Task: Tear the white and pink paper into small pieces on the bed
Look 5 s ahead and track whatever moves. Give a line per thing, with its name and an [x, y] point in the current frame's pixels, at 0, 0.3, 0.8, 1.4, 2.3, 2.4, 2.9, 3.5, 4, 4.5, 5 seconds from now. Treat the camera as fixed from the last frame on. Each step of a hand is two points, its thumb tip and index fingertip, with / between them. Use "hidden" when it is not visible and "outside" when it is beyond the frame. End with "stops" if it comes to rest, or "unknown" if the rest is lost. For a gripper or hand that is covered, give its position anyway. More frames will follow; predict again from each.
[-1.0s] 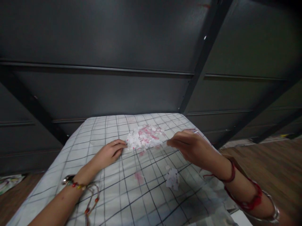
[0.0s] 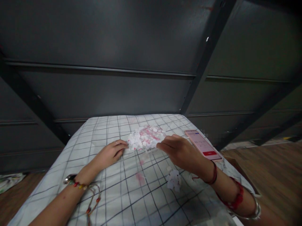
thin clear plastic stick: [158, 147] [156, 151] [153, 148] [140, 147] [153, 147] [154, 147] [162, 144] [167, 143] [166, 143] [167, 144] [169, 143]
right hand: [165, 145]/[159, 150] [166, 149]/[158, 154] [161, 148]/[154, 153] [146, 147]/[144, 152] [161, 147]/[157, 155] [161, 147]/[157, 154] [174, 144]/[164, 149] [180, 148]/[168, 147] [179, 148]/[166, 145] [179, 150]/[166, 147] [179, 148]/[168, 144]

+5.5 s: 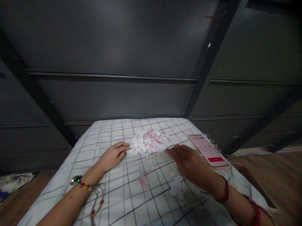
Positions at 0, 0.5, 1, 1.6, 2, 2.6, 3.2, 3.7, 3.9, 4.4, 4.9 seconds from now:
thin clear plastic stick: [165, 151] [165, 150] [167, 148] [172, 147] [173, 143] [157, 147] [157, 148] [159, 147] [168, 146] [163, 146] [164, 146]
right hand: [178, 156]/[165, 154] [178, 154]/[166, 154] [179, 149]/[168, 152] [184, 147]/[174, 154] [184, 143]/[174, 147] [164, 146]/[160, 151] [166, 148]/[160, 153] [170, 148]/[163, 152] [180, 146]/[171, 151] [174, 146]/[167, 152] [174, 146]/[168, 151]

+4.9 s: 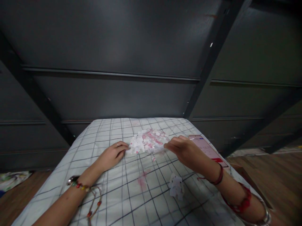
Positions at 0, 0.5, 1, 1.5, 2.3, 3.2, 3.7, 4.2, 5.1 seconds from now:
thin clear plastic stick: [164, 147] [175, 146] [185, 144] [181, 147] [173, 157] [158, 157] [178, 159] [179, 161] [182, 144]
right hand: [174, 146]/[167, 152] [182, 146]/[174, 151] [197, 146]/[185, 151] [190, 148]/[181, 150] [184, 158]/[173, 160] [164, 157]/[158, 161] [189, 159]/[179, 163] [189, 160]/[179, 165] [194, 147]/[182, 147]

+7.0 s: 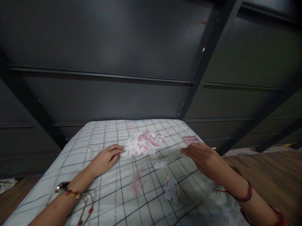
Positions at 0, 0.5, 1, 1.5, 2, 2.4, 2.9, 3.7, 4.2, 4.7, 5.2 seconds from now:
thin clear plastic stick: [182, 153] [187, 160] [185, 155] [178, 154] [179, 149] [180, 149] [177, 149] [179, 151] [174, 151] [171, 150] [169, 151]
small clump of white paper scraps: [161, 164] [164, 168] [163, 165] [164, 163] [167, 170] stops
small clump of white paper scraps: hidden hidden hidden hidden [158, 154] [157, 155] [158, 159] stops
right hand: [193, 154]/[179, 155] [201, 161]/[186, 165] [197, 157]/[185, 157] [186, 152]/[177, 156] [186, 149]/[178, 150] [188, 149]/[178, 151] [186, 150]/[176, 151] [187, 150]/[177, 153] [179, 151]/[175, 154] [174, 152]/[170, 153] [173, 151]/[168, 154]

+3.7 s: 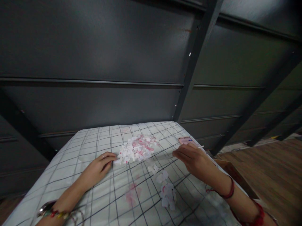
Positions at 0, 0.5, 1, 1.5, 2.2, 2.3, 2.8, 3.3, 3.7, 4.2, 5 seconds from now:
thin clear plastic stick: [173, 155] [168, 156] [165, 155] [163, 156] [165, 156] [165, 157] [162, 156] [171, 157] [173, 160] [175, 160] [164, 150]
small clump of white paper scraps: [153, 169] [153, 168] [152, 167] [153, 167] [152, 167] [152, 167] [153, 168] [153, 168] [156, 171] [158, 175] hidden
right hand: [181, 154]/[171, 157] [173, 155]/[169, 159] [168, 156]/[164, 158] [167, 156]/[163, 159] [168, 158]/[165, 159] [168, 158]/[165, 160] [166, 158]/[161, 158] [177, 156]/[170, 159] [179, 159]/[172, 162] [182, 160]/[174, 163] [174, 151]/[164, 153]

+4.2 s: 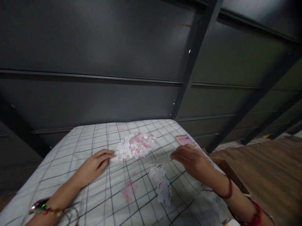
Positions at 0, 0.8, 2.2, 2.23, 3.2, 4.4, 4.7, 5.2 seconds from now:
thin clear plastic stick: [171, 158] [160, 147] [156, 154] [157, 155] [155, 164] [155, 160] [157, 155] [168, 153]
right hand: [178, 157]/[170, 160] [170, 148]/[161, 150] [164, 156]/[157, 160] [164, 156]/[157, 160] [160, 164]/[155, 167] [161, 161]/[153, 163] [162, 155]/[158, 160] [175, 150]/[165, 158]

